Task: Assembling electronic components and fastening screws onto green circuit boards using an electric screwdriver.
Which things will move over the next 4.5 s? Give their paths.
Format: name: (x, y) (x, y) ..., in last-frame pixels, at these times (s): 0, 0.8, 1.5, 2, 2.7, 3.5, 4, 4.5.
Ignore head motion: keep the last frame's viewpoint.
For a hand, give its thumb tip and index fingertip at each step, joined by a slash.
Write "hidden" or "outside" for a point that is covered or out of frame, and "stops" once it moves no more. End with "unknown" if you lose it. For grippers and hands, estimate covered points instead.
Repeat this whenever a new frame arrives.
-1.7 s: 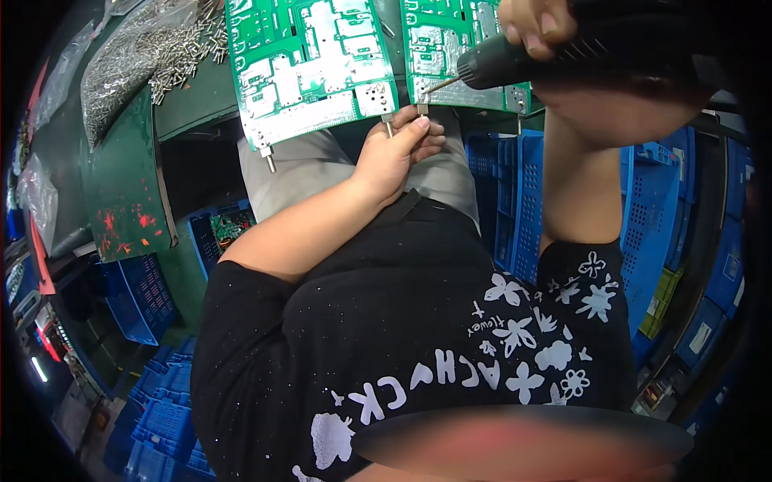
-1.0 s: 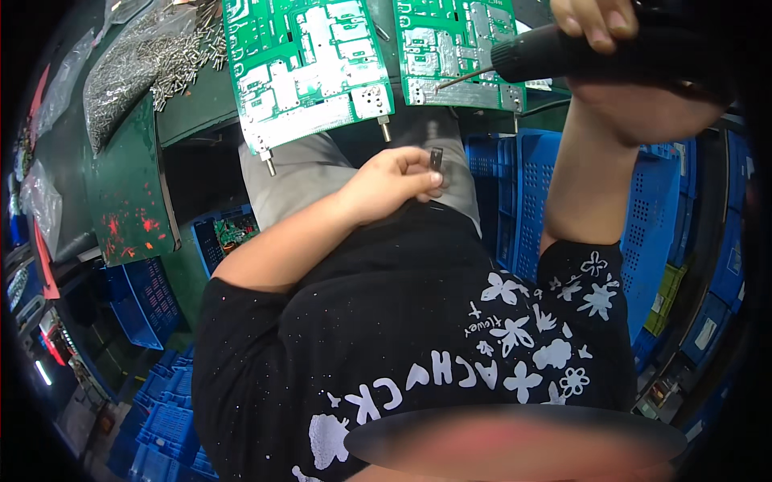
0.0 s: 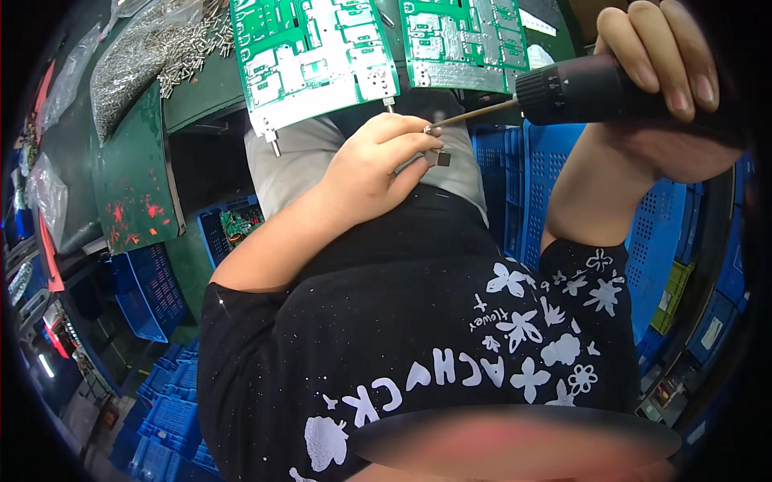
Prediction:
black electric screwdriver: (625, 89) (619, 74) (582, 35) (578, 40) (558, 26) (504, 6) (499, 6) (486, 7)
metal terminal post: (439, 158) (428, 155) (424, 98) stops
single silver screw: (428, 128) (433, 111) (432, 62) (432, 63) (420, 58) (418, 53) (417, 51) (411, 49)
left hand: (423, 162)/(435, 146) (415, 164)/(420, 146) (427, 109)/(432, 111) stops

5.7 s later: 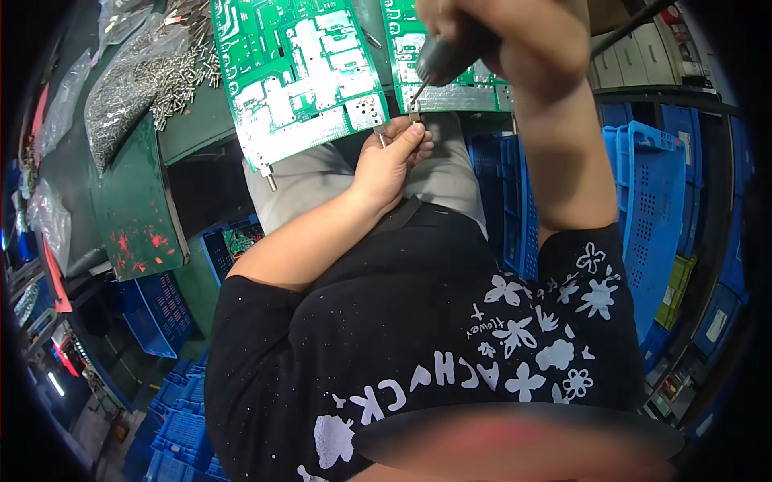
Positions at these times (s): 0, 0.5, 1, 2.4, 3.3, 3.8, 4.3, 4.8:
green circuit board: (296, 63) (296, 63) (301, 66) (308, 68) (324, 69) (325, 69) (322, 70) (316, 64)
left hand: (420, 126)/(423, 124) (311, 170)/(315, 171) (212, 163)/(256, 150) (251, 134)/(303, 135) (260, 134)/(311, 140) stops

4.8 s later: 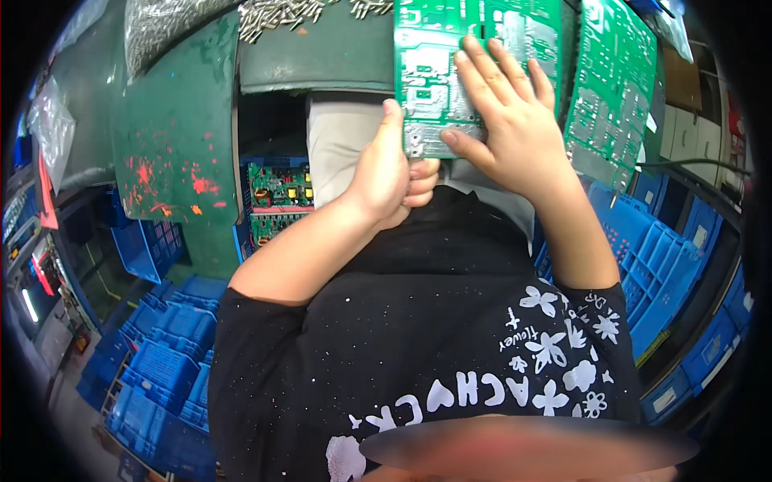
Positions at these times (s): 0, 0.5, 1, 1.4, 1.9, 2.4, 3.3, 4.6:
metal terminal post: (580, 180) (580, 180) (580, 180) (580, 180) (571, 162) (568, 162) (552, 154) (527, 156)
green circuit board: (615, 82) (615, 82) (577, 80) (571, 88) (562, 96) (562, 103) (553, 100) (556, 94)
green circuit board: (478, 54) (468, 34) stops
left hand: (388, 101)/(445, 135) (316, 81)/(372, 100) (312, 156)/(347, 178) (469, 197)/(451, 170) (477, 148)/(475, 143) (485, 144)/(486, 145) (489, 143)/(488, 147) (500, 161)/(501, 162)
right hand: (454, 131)/(469, 59) (572, 176)/(620, 144) (585, 182)/(618, 161) (561, 196)/(603, 168) (553, 201)/(606, 164) (570, 203)/(616, 159) (558, 198)/(604, 155) (571, 201)/(605, 153)

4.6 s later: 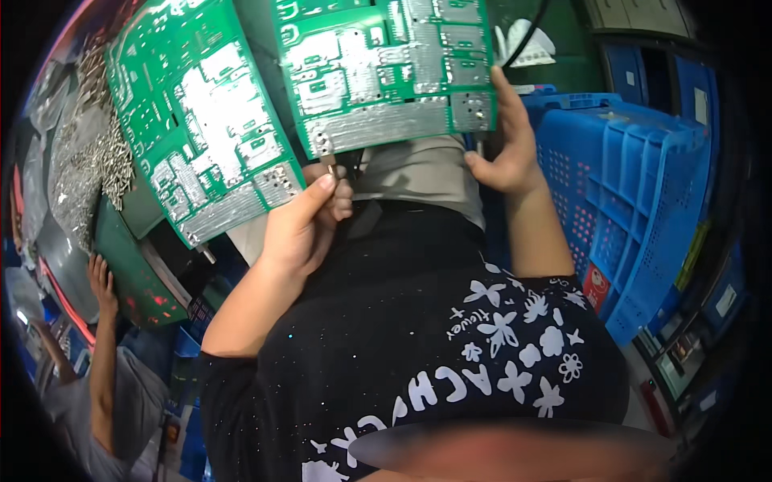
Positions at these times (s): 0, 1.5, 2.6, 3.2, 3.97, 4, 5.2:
green circuit board: (384, 42) (332, 23) stops
left hand: (323, 177)/(335, 172) (128, 188)/(117, 188) (135, 179)/(135, 183) (156, 178)/(153, 173) (164, 170)/(158, 166) (164, 170)/(158, 166) (146, 184)/(141, 181)
right hand: (467, 157)/(489, 70) outside outside outside outside stops

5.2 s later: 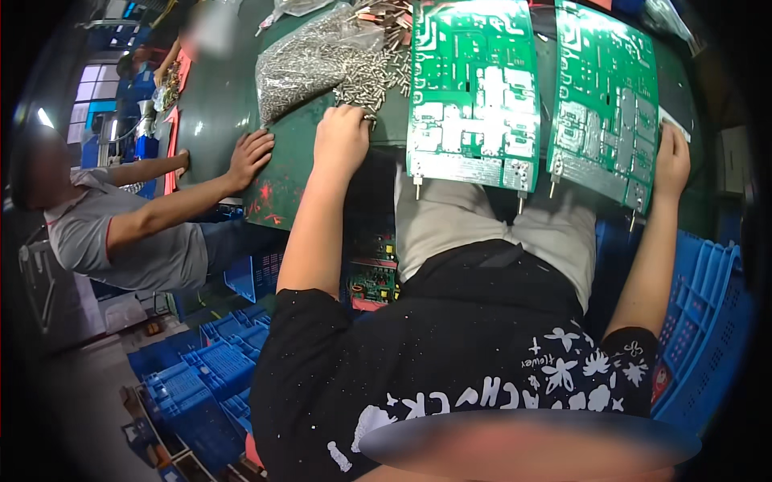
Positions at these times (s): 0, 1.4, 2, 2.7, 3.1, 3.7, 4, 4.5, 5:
black electric screwdriver: hidden hidden hidden hidden hidden hidden (648, 160) (648, 168) (664, 204)
small bunch of silver screws: (369, 117) (374, 128) (378, 123) (419, 183) (445, 211) (452, 195) (437, 188) (448, 194) (470, 178)
left hand: (365, 122)/(361, 117) (375, 132)/(368, 131) (374, 130)/(372, 129) (417, 193)/(418, 184) (447, 220)/(449, 211) (453, 209)/(453, 195) (439, 197)/(438, 187) (448, 201)/(447, 192) (466, 194)/(473, 177)
right hand: (667, 129)/(663, 124) (666, 130)/(662, 125) (665, 110)/(667, 102) unknown

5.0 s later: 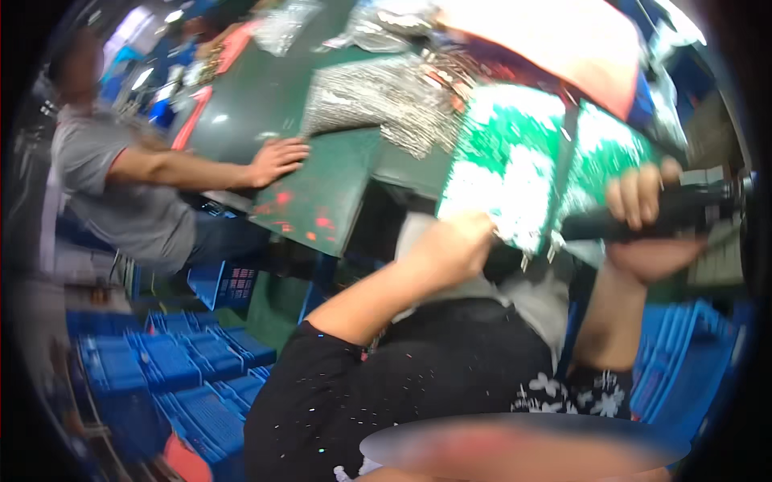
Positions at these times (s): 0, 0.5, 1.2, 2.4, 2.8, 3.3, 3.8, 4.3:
black electric screwdriver: (651, 214) (655, 206) (653, 213) (653, 231) (650, 229) (614, 196) (607, 196) (614, 201)
small bunch of silver screws: (491, 229) (509, 220) (512, 217) (519, 278) (516, 275) (521, 276) (520, 268) (530, 270)
left hand: (482, 243)/(492, 230) (508, 231)/(508, 221) (513, 226)/(514, 216) (517, 286)/(518, 284) (514, 284)/(519, 281) (517, 283)/(524, 275) (518, 277)/(524, 269) (532, 282)/(534, 279)
right hand: (713, 236)/(669, 169) (707, 221)/(681, 169) (701, 233)/(678, 179) (720, 245)/(660, 170) (721, 243)/(657, 169) (690, 205)/(641, 155) (688, 179)/(625, 128) (660, 200)/(586, 192)

